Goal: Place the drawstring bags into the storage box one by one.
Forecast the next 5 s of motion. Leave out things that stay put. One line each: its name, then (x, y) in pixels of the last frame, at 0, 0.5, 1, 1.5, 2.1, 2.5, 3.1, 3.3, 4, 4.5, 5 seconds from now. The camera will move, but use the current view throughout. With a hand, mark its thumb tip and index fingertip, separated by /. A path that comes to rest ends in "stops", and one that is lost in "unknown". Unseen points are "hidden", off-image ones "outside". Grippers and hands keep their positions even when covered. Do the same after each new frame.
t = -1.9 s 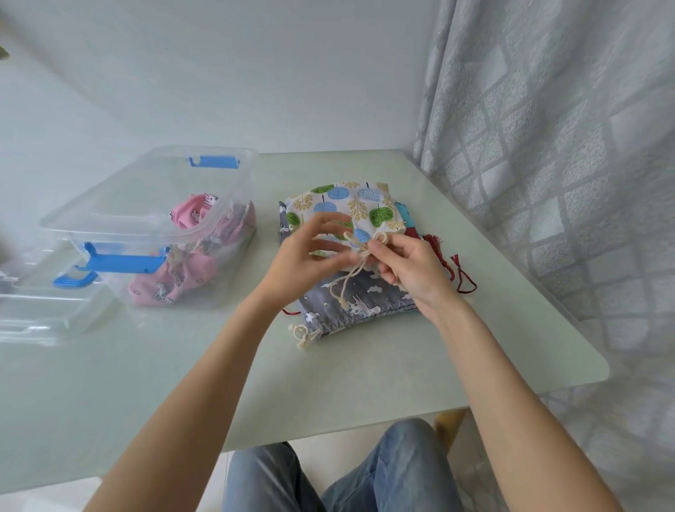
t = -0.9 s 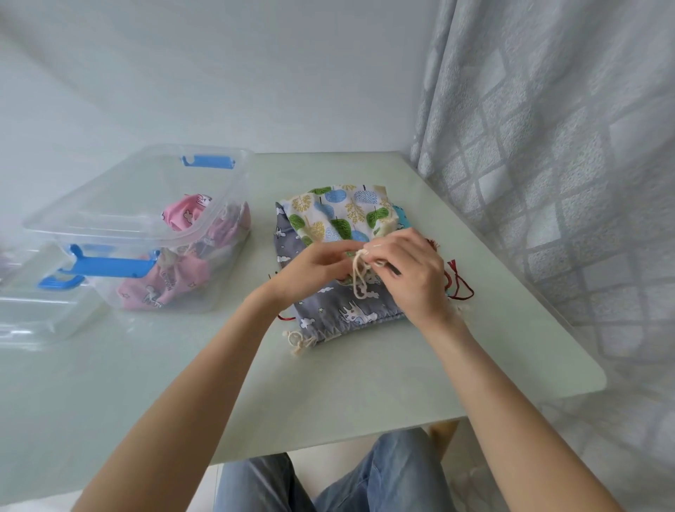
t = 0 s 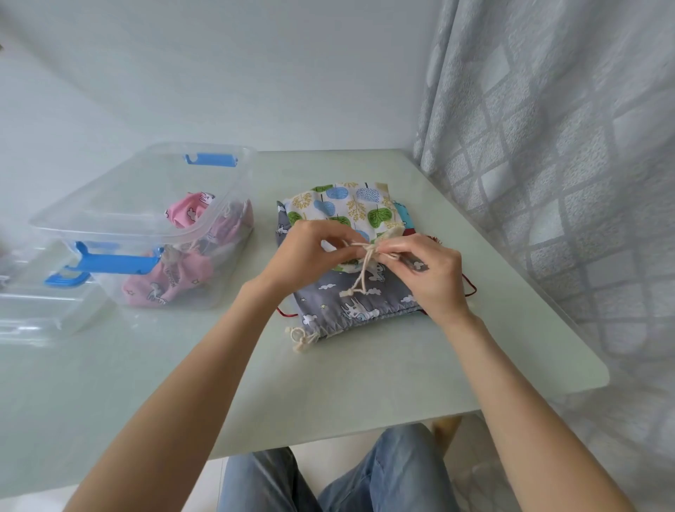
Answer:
leaf-print drawstring bag: (343, 214) (346, 224) (345, 230) (343, 223) (348, 222) (353, 213) (257, 117) (171, 107) (177, 220) (186, 207) (186, 207)
grey unicorn-print drawstring bag: (340, 299) (340, 299) (340, 299) (340, 299) (340, 299) (340, 299) (340, 299) (340, 299) (340, 299) (340, 299) (344, 253)
left hand: (364, 250)/(366, 244) (335, 251)/(332, 261) (324, 266)/(324, 275) (315, 258)/(321, 237) (338, 212)/(297, 202) (320, 199)/(315, 185) (207, 41)/(220, 4) (124, 29)/(143, 1) (145, 174)/(154, 167) (225, 178)/(240, 179) (321, 336)/(317, 305)
right hand: (380, 253)/(384, 245) (393, 270)/(395, 265) (400, 287)/(400, 285) (376, 300)/(365, 255) (353, 198)/(357, 188) (349, 194)/(353, 185) (280, 68)/(287, 67) (181, 67)/(206, 78) (169, 197)/(174, 198) (268, 191)/(261, 192) (398, 321)/(395, 281)

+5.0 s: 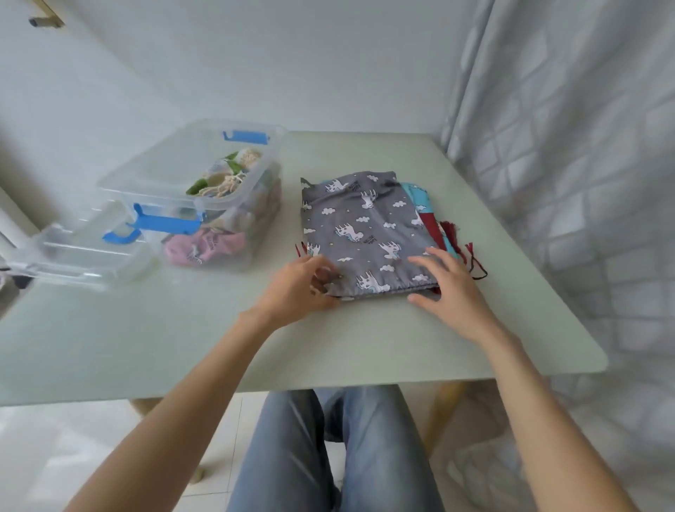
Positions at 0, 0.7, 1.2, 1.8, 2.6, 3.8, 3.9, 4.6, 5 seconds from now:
grey unicorn-print drawstring bag: (364, 232) (364, 227) (363, 207) (367, 212) (365, 217) (357, 214) stops
left hand: (337, 304)/(335, 276) (282, 231)/(298, 242) (284, 185)/(292, 193) (280, 191)/(297, 189) (326, 222)/(321, 230) (336, 163)/(348, 164) (340, 169)/(352, 166) (338, 201)/(349, 204) (357, 206)/(360, 199)
right hand: (409, 297)/(409, 260) (446, 276)/(446, 276) (456, 185)/(441, 201) (483, 204)/(484, 216) (409, 244)/(413, 244) (352, 198)/(351, 183) (342, 198)/(341, 184) (361, 206)/(359, 202) (364, 199)/(365, 192)

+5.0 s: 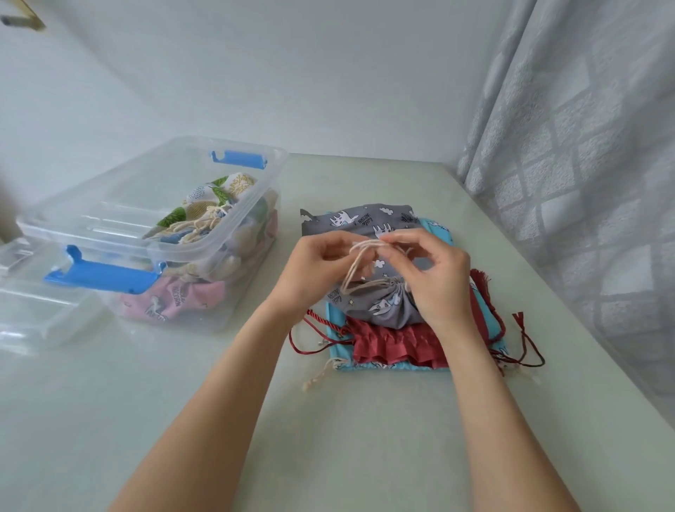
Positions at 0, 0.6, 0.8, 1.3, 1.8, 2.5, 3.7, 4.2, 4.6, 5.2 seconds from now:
grey unicorn-print drawstring bag: (367, 264) (380, 259) (381, 259) (379, 256) (380, 250) (382, 259) (365, 236) (376, 241) (379, 245) (372, 247)
left hand: (373, 255)/(377, 246) (296, 207)/(311, 228) (317, 214)/(324, 245) (366, 261)/(356, 261) (351, 244)/(344, 251) (369, 273)/(357, 287) (379, 280)/(393, 250) (385, 293)/(399, 261) (388, 267)/(388, 257) (396, 284)/(391, 269)
right hand: (381, 247)/(383, 237) (477, 230)/(473, 234) (478, 231)/(483, 238) (412, 274)/(414, 270) (434, 256)/(430, 250) (431, 299)/(431, 301) (390, 271)/(386, 278) (378, 273)/(374, 276) (390, 261)/(382, 274) (399, 256)/(398, 273)

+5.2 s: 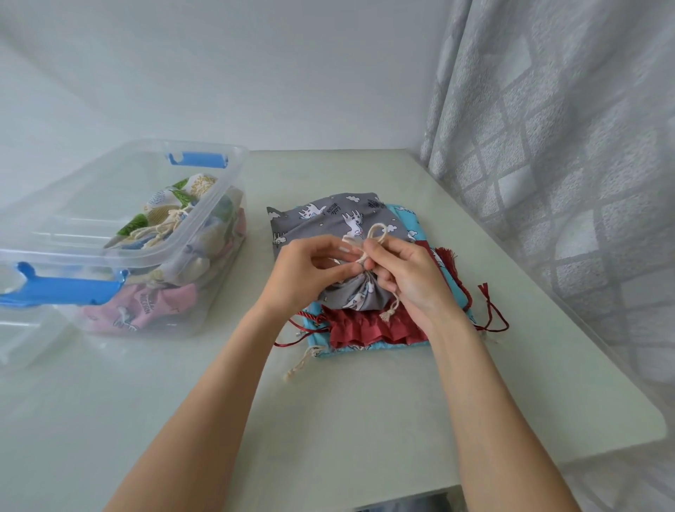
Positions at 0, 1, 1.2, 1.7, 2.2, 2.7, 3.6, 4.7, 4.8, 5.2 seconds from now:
grey unicorn-print drawstring bag: (337, 234) (337, 224) (334, 225) (342, 227) (342, 232) (346, 234) (353, 249) (350, 237) (356, 223) (301, 146)
left hand: (364, 268)/(359, 255) (347, 237)/(358, 234) (353, 251)/(360, 236) (339, 254)/(354, 237) (354, 250)/(357, 248) (318, 219)/(318, 228) (342, 278)/(350, 270) (315, 215)/(308, 195) (321, 199)/(322, 179) (232, 82)/(244, 49)
right hand: (365, 241)/(365, 257) (374, 237)/(372, 241) (367, 240)/(369, 243) (357, 257)/(359, 251) (363, 251)/(365, 242) (392, 229)/(392, 235) (417, 319)/(420, 277) (340, 211)/(342, 188) (351, 194)/(358, 177) (299, 89)/(310, 48)

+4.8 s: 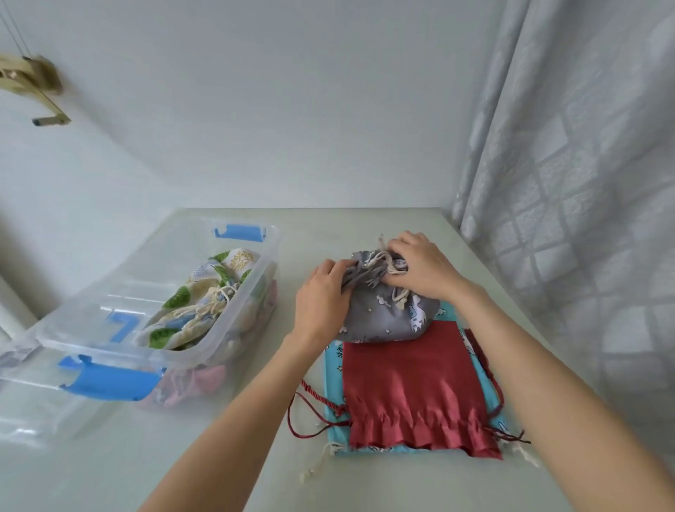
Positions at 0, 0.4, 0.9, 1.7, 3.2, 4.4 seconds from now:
grey unicorn-print drawstring bag: (383, 301) (330, 246) (211, 288) (201, 282) stops
red satin drawstring bag: (413, 383) (413, 383) (413, 383) (413, 383) (392, 367) (408, 375)
left hand: (349, 280)/(351, 259) (272, 208)/(285, 179) (151, 281)/(139, 267) (232, 286)/(251, 273) (314, 392)/(318, 400) (282, 450)/(286, 445)
right hand: (379, 274)/(386, 256) (331, 208)/(343, 169) (184, 254)/(153, 242) (280, 281)/(279, 276) (507, 412)/(492, 424) (505, 434)/(502, 456)

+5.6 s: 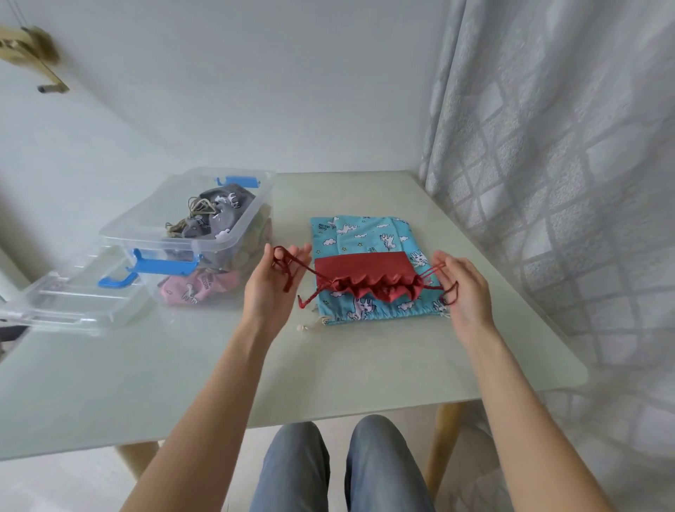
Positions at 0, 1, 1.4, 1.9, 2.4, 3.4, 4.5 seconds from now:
red satin drawstring bag: (367, 276) (364, 273) (362, 275) (351, 276) (362, 268) (355, 268) (371, 269)
left hand: (272, 244)/(282, 260) (316, 292)/(308, 298) (306, 292)/(311, 285) (289, 258)/(307, 246) (353, 242)/(365, 228) (343, 201)/(364, 210) (364, 260)/(367, 247)
right hand: (444, 258)/(440, 263) (404, 281)/(414, 287) (406, 293)/(417, 304) (365, 258)/(353, 258) (367, 239)/(349, 239) (333, 237)/(341, 249) (371, 228)/(365, 219)

